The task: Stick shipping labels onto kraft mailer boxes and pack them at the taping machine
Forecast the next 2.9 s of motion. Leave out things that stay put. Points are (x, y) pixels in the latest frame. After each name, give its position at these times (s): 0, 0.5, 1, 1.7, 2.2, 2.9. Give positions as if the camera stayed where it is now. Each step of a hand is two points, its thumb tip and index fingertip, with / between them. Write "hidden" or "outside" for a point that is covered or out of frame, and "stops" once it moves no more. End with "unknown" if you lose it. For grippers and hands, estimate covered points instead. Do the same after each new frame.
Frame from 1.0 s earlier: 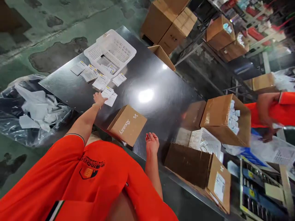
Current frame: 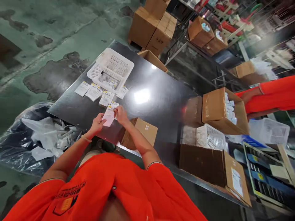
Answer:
strip of white shipping labels: (109, 116) (99, 102) (121, 101) (156, 122) (158, 155) (144, 143)
right hand: (113, 109)/(116, 112) (120, 64)/(120, 65) (122, 93)/(126, 98) (179, 124)/(165, 121) (180, 182)/(169, 173) (150, 160)/(146, 155)

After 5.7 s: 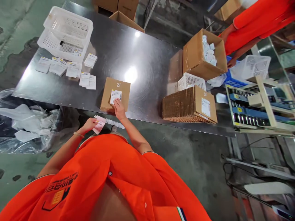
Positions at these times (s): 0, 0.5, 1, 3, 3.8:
strip of white shipping labels: hidden (105, 114) (109, 109) (92, 118) (106, 121)
flat kraft mailer box: (116, 95) (116, 95) (147, 95) (138, 104) (138, 104)
right hand: (114, 105)/(111, 102) (107, 97)/(111, 90) (153, 103)/(151, 103) (111, 98)/(116, 90) (116, 113)/(116, 110)

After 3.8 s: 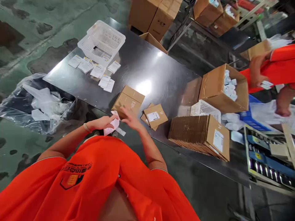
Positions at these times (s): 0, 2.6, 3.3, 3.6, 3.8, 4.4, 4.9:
strip of white shipping labels: (112, 123) (97, 109) (113, 120) (119, 119) (122, 114) (113, 119) (118, 121)
flat kraft mailer box: (130, 102) (130, 102) (130, 102) (130, 102) (130, 102) (130, 102) (154, 112)
left hand: (112, 127)/(116, 120) (86, 95)/(85, 94) (116, 122)/(114, 117) (119, 127)/(117, 123) (122, 126)/(120, 123) (112, 116)/(112, 112) (120, 119)/(119, 116)
right hand: (124, 119)/(125, 116) (98, 116)/(100, 116) (115, 120)/(113, 121) (126, 112)/(124, 112) (133, 100)/(133, 101) (128, 105)/(131, 100) (157, 120)/(158, 119)

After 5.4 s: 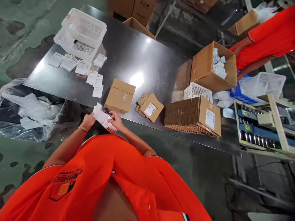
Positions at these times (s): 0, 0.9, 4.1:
left hand: (96, 109)/(92, 109) (111, 123)/(108, 116) (101, 114)/(103, 114)

